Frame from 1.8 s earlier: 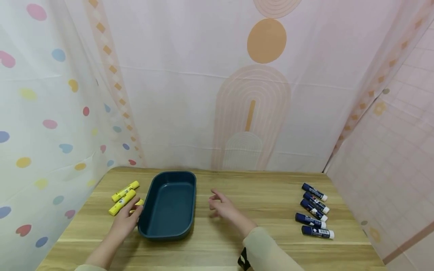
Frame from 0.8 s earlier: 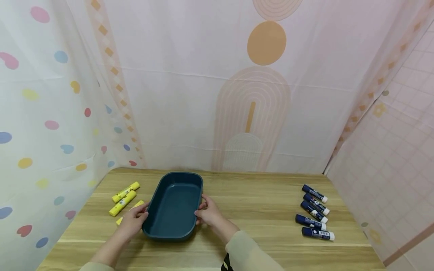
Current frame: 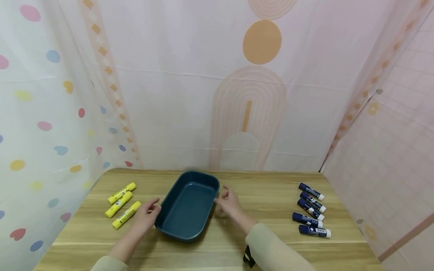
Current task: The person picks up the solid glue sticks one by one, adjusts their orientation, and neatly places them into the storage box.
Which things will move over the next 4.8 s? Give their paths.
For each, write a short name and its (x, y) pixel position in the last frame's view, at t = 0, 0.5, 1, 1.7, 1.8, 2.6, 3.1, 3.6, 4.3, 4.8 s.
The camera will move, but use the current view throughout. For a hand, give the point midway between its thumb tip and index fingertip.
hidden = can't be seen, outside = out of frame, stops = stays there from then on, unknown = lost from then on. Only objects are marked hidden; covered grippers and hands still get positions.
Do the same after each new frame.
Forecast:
dark teal storage box: (189, 205) (188, 207) (188, 207) (206, 211) (208, 211) (223, 211) (226, 208) stops
left hand: (152, 202) (148, 215) (149, 216) (162, 201) (165, 199) (177, 206) (181, 203) (185, 201) (183, 201) (141, 203)
right hand: (209, 192) (208, 175) (205, 175) (230, 201) (233, 203) (250, 197) stops

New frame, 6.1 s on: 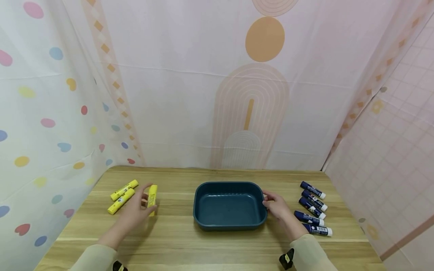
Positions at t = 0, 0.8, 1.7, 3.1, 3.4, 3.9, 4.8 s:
yellow glue stick: (152, 200) (200, 195) (243, 203) (254, 208) stops
left hand: (146, 193) (192, 188) (235, 196) (241, 199) (229, 189) (187, 179) (133, 190)

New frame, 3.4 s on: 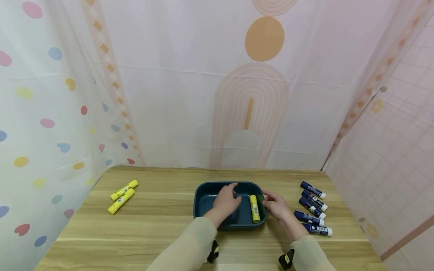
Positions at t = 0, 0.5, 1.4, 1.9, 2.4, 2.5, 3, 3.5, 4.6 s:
yellow glue stick: (121, 201) (121, 201) (122, 201) (122, 201) (124, 202) (124, 202) (128, 204) (137, 196) (177, 190)
left hand: (229, 189) (187, 179) (133, 190) (119, 196) (119, 196) (120, 196) (123, 196) (132, 189) (167, 182)

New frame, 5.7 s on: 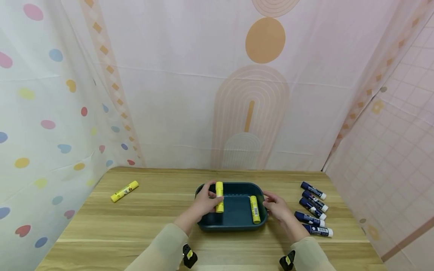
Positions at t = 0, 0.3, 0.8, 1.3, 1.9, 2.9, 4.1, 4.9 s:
yellow glue stick: (220, 196) (232, 200) (243, 206) (247, 208) stops
left hand: (210, 189) (222, 192) (233, 197) (238, 199) (237, 200) (229, 191) (141, 182) (125, 192)

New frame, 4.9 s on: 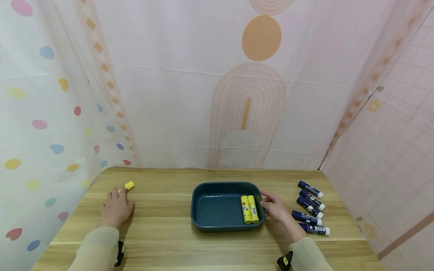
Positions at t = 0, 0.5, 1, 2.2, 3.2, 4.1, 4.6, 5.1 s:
yellow glue stick: (121, 192) (125, 195) (130, 197) (150, 194) (186, 187) (221, 197) (235, 206) (237, 208)
left hand: (120, 193) (120, 192) (121, 193) (142, 187) (176, 179) (212, 190) (226, 198) (228, 200)

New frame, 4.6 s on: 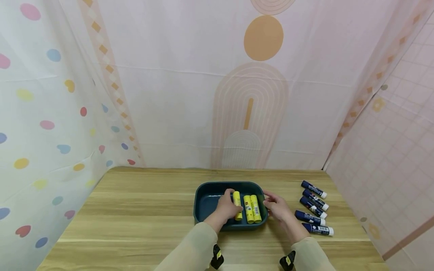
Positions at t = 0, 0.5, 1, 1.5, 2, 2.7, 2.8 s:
left hand: (228, 198) (231, 200) (230, 200) (228, 199) (201, 184) (187, 197) (186, 197)

